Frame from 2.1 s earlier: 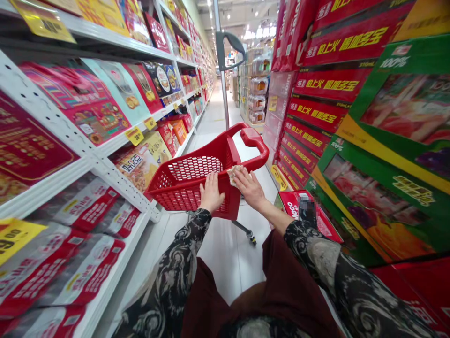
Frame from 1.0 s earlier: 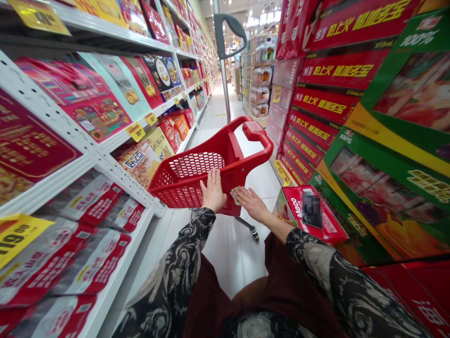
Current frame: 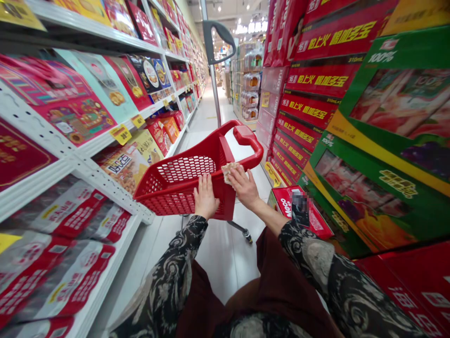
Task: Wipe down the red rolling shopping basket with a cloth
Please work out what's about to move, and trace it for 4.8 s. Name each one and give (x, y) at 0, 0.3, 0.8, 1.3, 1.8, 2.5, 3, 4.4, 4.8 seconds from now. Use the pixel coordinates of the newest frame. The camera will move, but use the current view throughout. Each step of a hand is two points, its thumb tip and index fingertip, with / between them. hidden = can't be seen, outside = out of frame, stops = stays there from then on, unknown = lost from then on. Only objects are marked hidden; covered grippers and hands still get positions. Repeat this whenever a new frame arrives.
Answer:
small whitish cloth: (229, 172) (225, 181) (223, 181) (231, 159) (226, 189) (225, 176) (218, 172) (246, 154) (228, 165)
left hand: (216, 198)/(210, 174) (216, 196)/(210, 174) (217, 196)/(211, 174) (219, 193)/(211, 173) (217, 194)/(211, 173) (218, 194)/(212, 173) (219, 193)/(213, 174) (223, 190)/(217, 170) (224, 192)/(218, 171)
right hand: (235, 182)/(227, 175) (233, 190)/(224, 183) (229, 192)/(221, 185) (233, 173)/(226, 162) (231, 196)/(223, 189) (233, 185)/(225, 177) (223, 182)/(216, 176) (250, 160)/(242, 152) (231, 173)/(225, 167)

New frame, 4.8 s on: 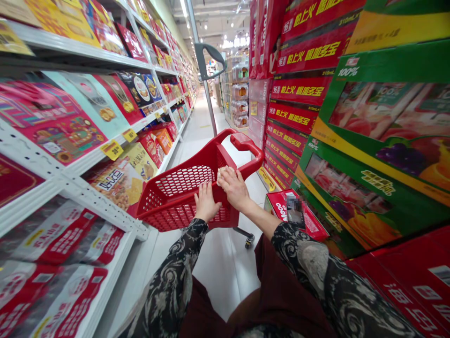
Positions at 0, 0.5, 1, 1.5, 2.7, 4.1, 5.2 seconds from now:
red rolling shopping basket: (200, 182) (203, 181) (202, 183) (207, 182) (210, 183) stops
small whitish cloth: (221, 176) (229, 170) (226, 173) (227, 200) (216, 200) (208, 194) (204, 215)
left hand: (219, 202)/(211, 182) (215, 204)/(207, 184) (205, 210)/(197, 189) (208, 212)/(202, 190) (207, 216)/(202, 194) (202, 221)/(199, 199) (196, 224)/(190, 203)
right hand: (224, 183)/(218, 178) (231, 178)/(225, 172) (232, 182)/(223, 176) (233, 205)/(225, 200) (220, 208)/(213, 202) (211, 205)/(203, 199) (209, 217)/(199, 212)

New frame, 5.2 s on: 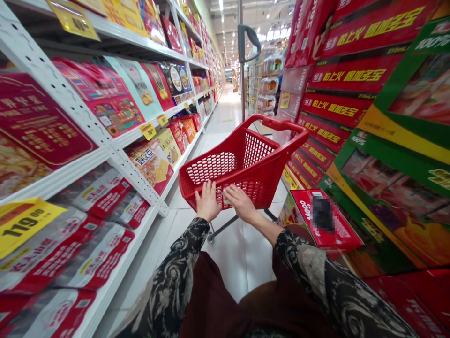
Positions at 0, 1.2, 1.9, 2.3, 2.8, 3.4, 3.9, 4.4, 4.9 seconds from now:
small whitish cloth: (226, 196) (218, 196) (212, 195) (213, 191) (224, 198) (240, 190) (241, 184) (252, 159) (242, 164)
left hand: (218, 203)/(214, 182) (216, 207)/(212, 185) (211, 209)/(205, 188) (210, 209)/(204, 189) (210, 207)/(204, 189) (220, 200)/(218, 185) (225, 195)/(223, 179) (227, 195)/(223, 178) (230, 195)/(223, 177)
right hand: (231, 199)/(222, 192) (225, 204)/(216, 199) (217, 203)/(209, 198) (217, 196)/(208, 189) (229, 201)/(220, 196) (245, 194)/(237, 187) (246, 189)/(240, 183) (256, 162)/(249, 158) (241, 169)/(237, 167)

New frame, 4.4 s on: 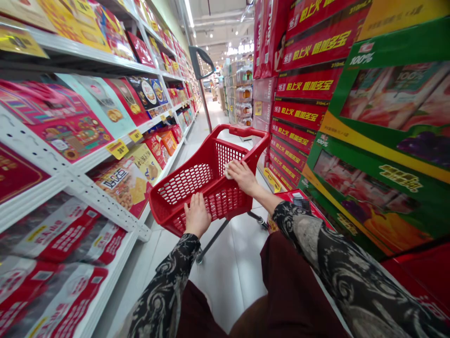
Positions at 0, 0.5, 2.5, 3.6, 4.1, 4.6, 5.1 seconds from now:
small whitish cloth: (229, 171) (219, 178) (199, 204) (204, 220) (212, 205) (217, 196) (220, 203)
left hand: (206, 213)/(201, 194) (210, 212)/(201, 194) (196, 233)/(192, 211) (194, 236)/(193, 212) (195, 236)/(195, 211) (195, 236)/(193, 212) (202, 234)/(200, 210)
right hand: (233, 174)/(225, 171) (218, 183)/(214, 181) (206, 215)/(197, 210) (211, 232)/(202, 227) (217, 213)/(210, 203) (225, 203)/(218, 190) (227, 208)/(219, 195)

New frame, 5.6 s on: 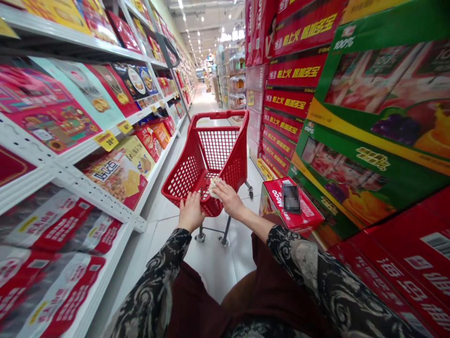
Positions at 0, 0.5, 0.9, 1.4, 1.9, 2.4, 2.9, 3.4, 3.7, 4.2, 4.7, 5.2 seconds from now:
red rolling shopping basket: (211, 160) (212, 161) (208, 162) (207, 163) (206, 164) (206, 165) (207, 166) (206, 168) (207, 167) (205, 167) (198, 166) (198, 169)
small whitish cloth: (214, 187) (213, 187) (219, 211) (221, 203) (223, 191) (215, 194) (221, 194) (215, 205) (230, 195) (227, 193) (222, 191) (227, 194)
left hand: (204, 210)/(202, 193) (207, 215)/(207, 194) (210, 217)/(209, 194) (208, 219)/(208, 195) (210, 221)/(209, 195) (209, 219)/(207, 197) (197, 221)/(197, 199) (201, 224)/(199, 202) (200, 224)/(199, 202) (206, 218)/(208, 199) (199, 216)/(199, 198) (201, 224)/(205, 201)
right hand: (220, 197)/(212, 191) (221, 195)/(210, 186) (230, 219)/(218, 212) (228, 214)/(218, 205) (232, 201)/(223, 188) (220, 202)/(212, 190) (226, 202)/(217, 196) (219, 215)/(209, 208) (237, 201)/(229, 187) (230, 195)/(224, 191) (223, 191)/(220, 192) (233, 210)/(224, 201)

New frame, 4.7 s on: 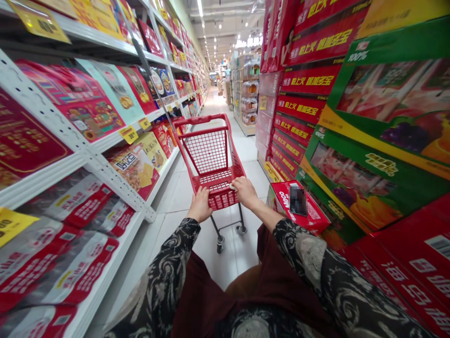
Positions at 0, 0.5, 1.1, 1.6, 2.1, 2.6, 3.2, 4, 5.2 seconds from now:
small whitish cloth: (233, 185) (237, 189) (222, 201) (218, 206) (236, 205) (241, 194) (227, 192) (212, 204) (244, 193)
left hand: (210, 207)/(211, 190) (212, 214)/(217, 193) (202, 214)/(210, 194) (202, 217)/(208, 197) (215, 216)/(223, 199) (224, 213)/(232, 197) (216, 215)/(223, 198) (200, 224)/(202, 204) (223, 218)/(229, 200)
right hand: (234, 186)/(231, 186) (242, 203)/(234, 194) (231, 209)/(222, 202) (222, 216)/(214, 213) (244, 212)/(235, 206) (247, 202)/(240, 193) (235, 201)/(226, 193) (217, 214)/(208, 210) (250, 202)/(242, 193)

